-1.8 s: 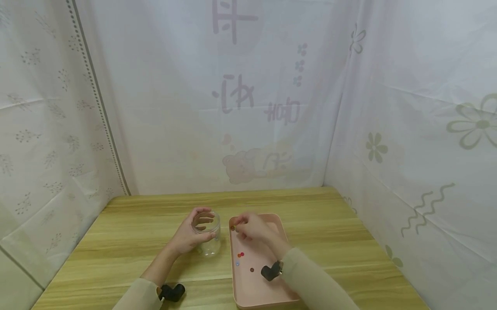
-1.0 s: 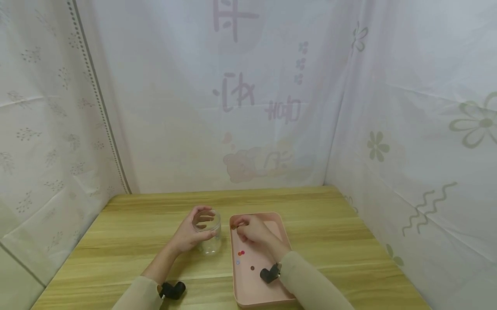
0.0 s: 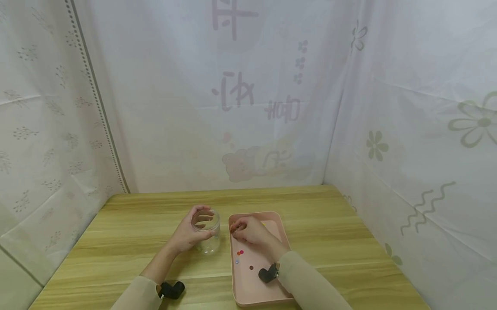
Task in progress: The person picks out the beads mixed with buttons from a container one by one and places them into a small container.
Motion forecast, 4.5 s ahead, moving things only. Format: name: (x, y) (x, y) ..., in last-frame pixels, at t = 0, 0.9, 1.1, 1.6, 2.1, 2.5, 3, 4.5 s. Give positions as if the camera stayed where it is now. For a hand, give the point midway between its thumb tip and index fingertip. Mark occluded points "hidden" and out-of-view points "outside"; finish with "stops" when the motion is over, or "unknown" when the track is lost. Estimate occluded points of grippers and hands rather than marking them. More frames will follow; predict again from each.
small brown bead: (231, 229) (234, 229) (233, 227) (235, 222) (238, 215) (238, 207) (232, 203) (210, 214)
right hand: (241, 234) (242, 232) (242, 231) (243, 221) (246, 214) (246, 209) (240, 204) (217, 216)

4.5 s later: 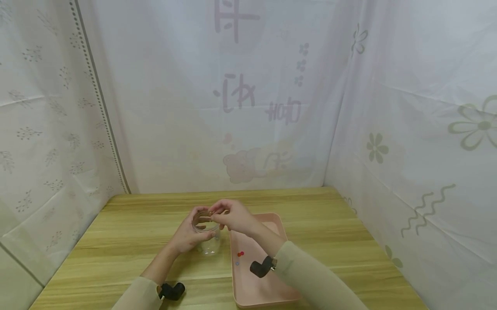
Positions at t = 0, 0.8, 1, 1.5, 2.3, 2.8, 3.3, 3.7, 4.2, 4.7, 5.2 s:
small brown bead: (210, 214) (210, 214) (209, 225) (208, 251) stops
right hand: (218, 216) (217, 215) (218, 214) (229, 206) (250, 210) (254, 214) (250, 221) (246, 226) (244, 230) (243, 233) (242, 236)

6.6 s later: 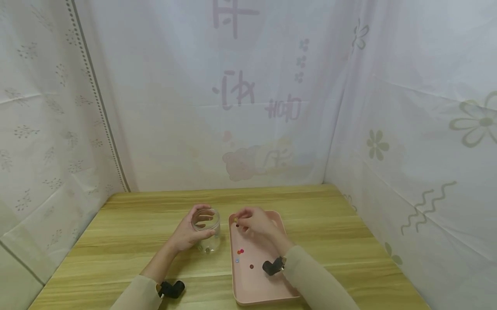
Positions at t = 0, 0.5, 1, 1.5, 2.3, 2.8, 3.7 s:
small yellow bead: (235, 220) (236, 209) (230, 203) (220, 202) (209, 210) (204, 212) (210, 247)
right hand: (244, 221) (245, 210) (237, 203) (228, 203) (217, 212) (213, 213) (221, 210)

